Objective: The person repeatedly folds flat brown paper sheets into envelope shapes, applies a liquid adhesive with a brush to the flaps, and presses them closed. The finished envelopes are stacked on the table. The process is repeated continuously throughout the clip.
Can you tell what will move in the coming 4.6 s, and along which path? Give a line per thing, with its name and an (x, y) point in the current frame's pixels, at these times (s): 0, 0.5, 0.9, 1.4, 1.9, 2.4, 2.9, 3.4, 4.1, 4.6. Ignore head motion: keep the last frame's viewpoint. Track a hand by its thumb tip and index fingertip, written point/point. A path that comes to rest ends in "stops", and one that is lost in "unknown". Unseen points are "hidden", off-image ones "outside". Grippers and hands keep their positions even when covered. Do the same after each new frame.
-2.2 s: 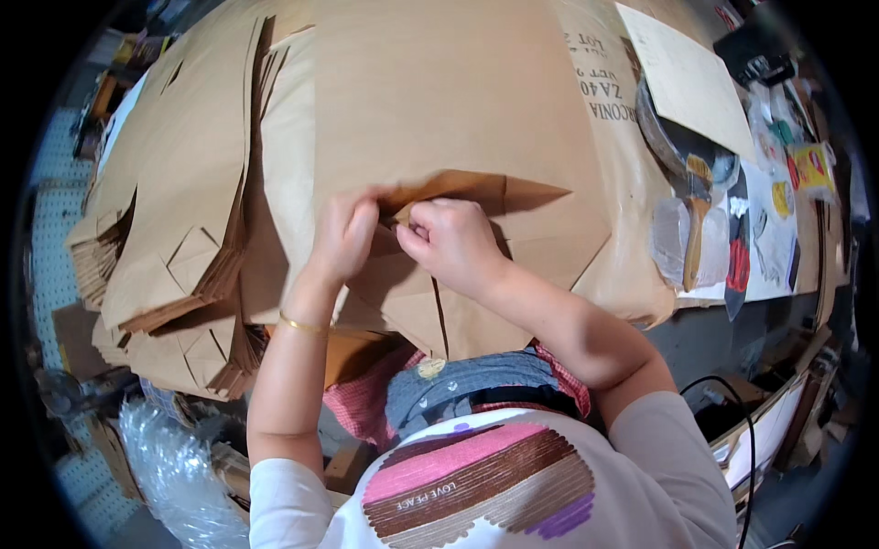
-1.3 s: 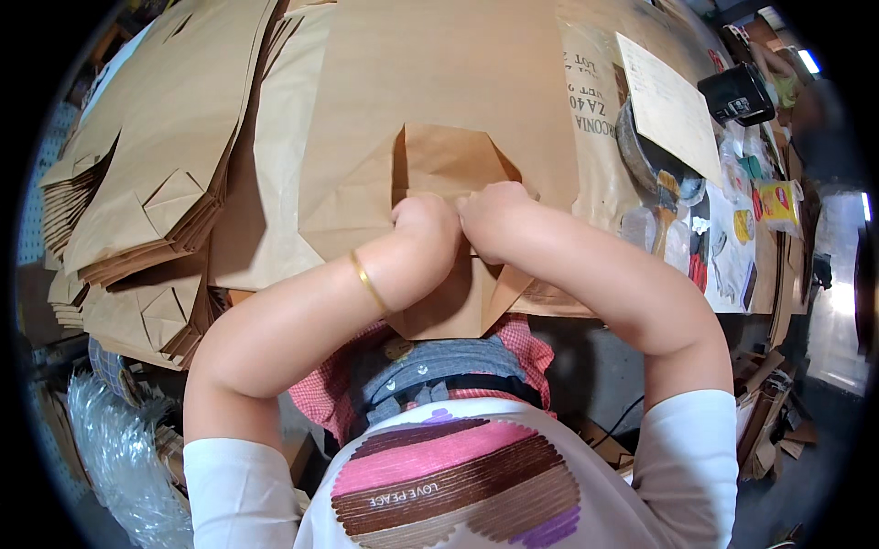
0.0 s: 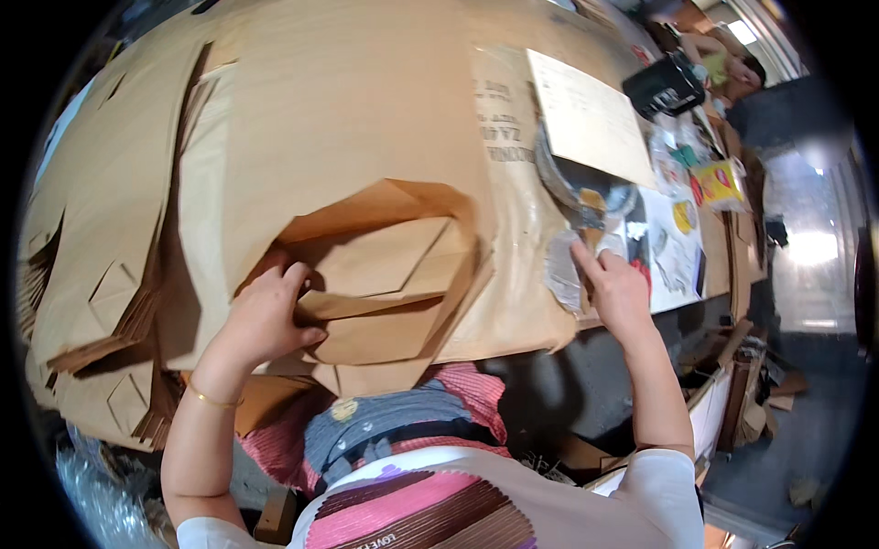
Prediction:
wooden-handled glue brush: (591, 247) (616, 187) (635, 194) (353, 266) (451, 264) (345, 300) (412, 288) (439, 298) (387, 209) (377, 225)
brown paper bag: (354, 172) (358, 159) (363, 157) (333, 190) (324, 202) (336, 201) stops
left hand: (316, 338)/(307, 280) (293, 358)/(284, 328) (318, 365)/(288, 253) (320, 348)/(291, 230) (321, 339)/(297, 242) (309, 349)/(284, 313) (293, 291)/(287, 288) (295, 270)/(282, 265) (230, 259)/(208, 225) (311, 334)/(289, 264)
right hand: (596, 282)/(580, 250) (612, 177)/(612, 179) (640, 193)/(634, 189) (329, 262)/(329, 265) (438, 263)/(438, 262) (349, 313)/(335, 293) (400, 286)/(402, 286) (429, 293)/(429, 293) (435, 212)/(400, 199) (413, 212)/(386, 206)

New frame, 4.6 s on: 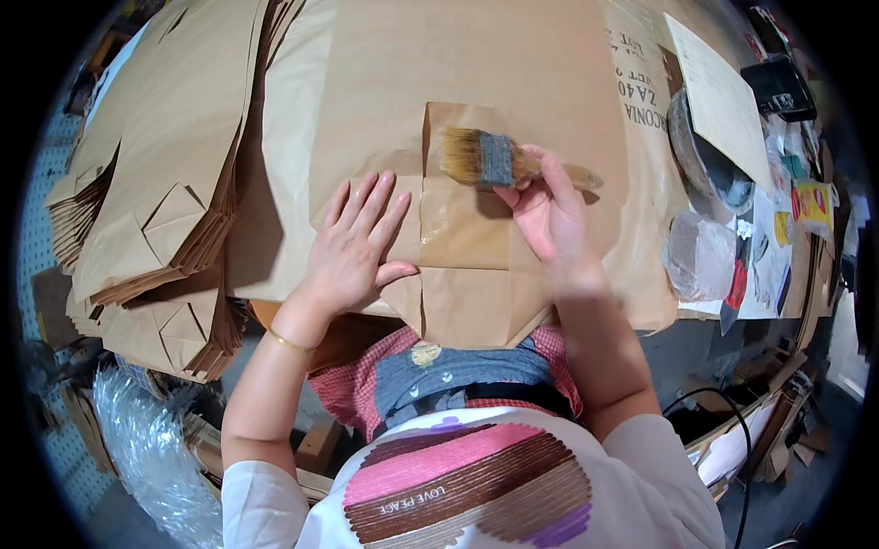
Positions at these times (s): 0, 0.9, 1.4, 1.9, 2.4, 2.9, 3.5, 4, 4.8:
wooden-handled glue brush: (514, 163) (523, 346) (468, 337) (530, 352) (586, 126) (456, 115) (732, 245) (716, 241) (716, 241)
brown paper bag: (464, 130) (480, 116) (478, 118) (488, 118) (485, 108) (475, 90) (498, 77) (474, 87) (478, 121)
left hand: (417, 271)/(403, 190) (432, 193)/(423, 138) (423, 172)/(428, 148) (417, 169)/(423, 147) (413, 192)/(431, 164) (417, 198)/(411, 176) (401, 194)/(402, 171) (367, 163)/(376, 152) (380, 262)/(412, 242)
right hand: (557, 157)/(527, 144) (519, 360)/(513, 343) (488, 343)/(471, 329) (525, 355)/(522, 344) (565, 124)/(566, 123) (448, 117)/(453, 118) (719, 250)/(722, 217) (560, 174)/(561, 167) (574, 288)/(562, 257)

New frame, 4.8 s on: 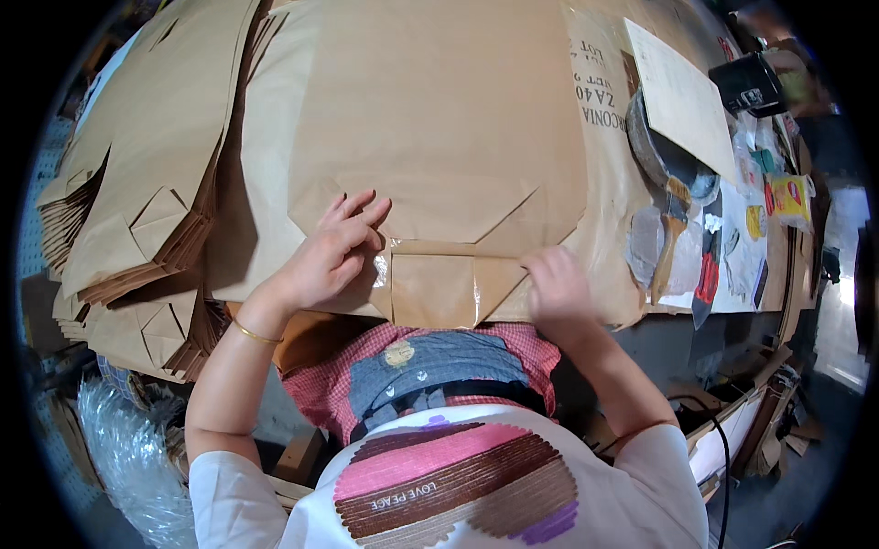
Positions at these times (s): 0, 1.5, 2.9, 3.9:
brown paper bag: (439, 130) (442, 103) hidden hidden
brown paper bag: hidden (438, 288) (428, 86) (449, 118)
left hand: (350, 264)/(380, 245) (407, 243)/(384, 169) (333, 179)/(338, 172) (436, 261)/(444, 192)
right hand: (537, 286)/(524, 256) (448, 243)/(469, 180) (532, 167)/(537, 145) (462, 251)/(457, 188)

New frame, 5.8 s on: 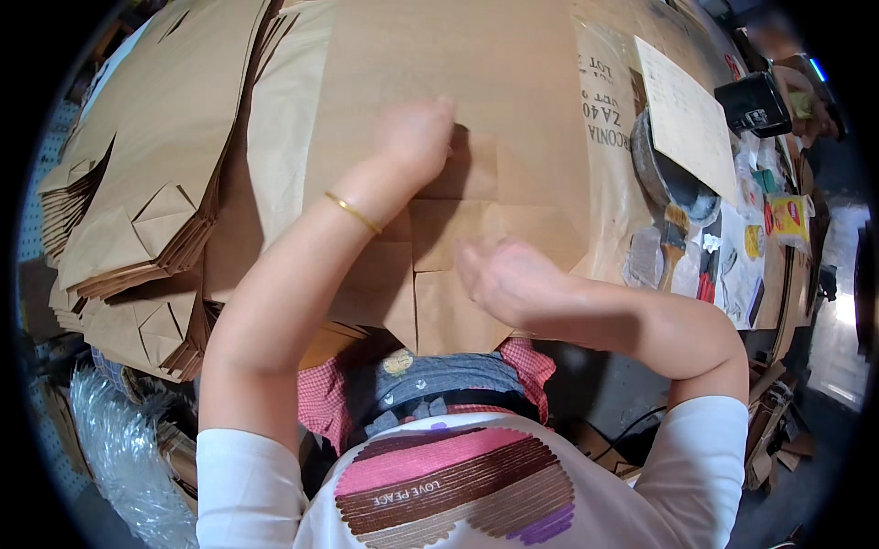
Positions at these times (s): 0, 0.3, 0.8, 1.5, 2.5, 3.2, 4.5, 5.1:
wooden-handled glue brush: (672, 247) (672, 247) (672, 247) (676, 254) (729, 218) (446, 199) (513, 215) (562, 230)
brown paper bag: (450, 144) (448, 132) (444, 116) (463, 108) (468, 107) (440, 121) (439, 128) (443, 131)
left hand: (439, 138)/(429, 131) (441, 259)/(438, 251) (362, 241)/(377, 199) (395, 265)/(389, 204) (377, 286)/(380, 206) (417, 289)/(400, 158) (390, 212)/(382, 207) (393, 193)/(386, 190)
right hand: (479, 272)/(485, 257) (491, 243)/(476, 221) (547, 249)/(524, 232) (662, 279)/(656, 252) (716, 221)/(714, 209) (423, 201)/(424, 207) (520, 211)/(520, 209) (561, 220)/(561, 218)

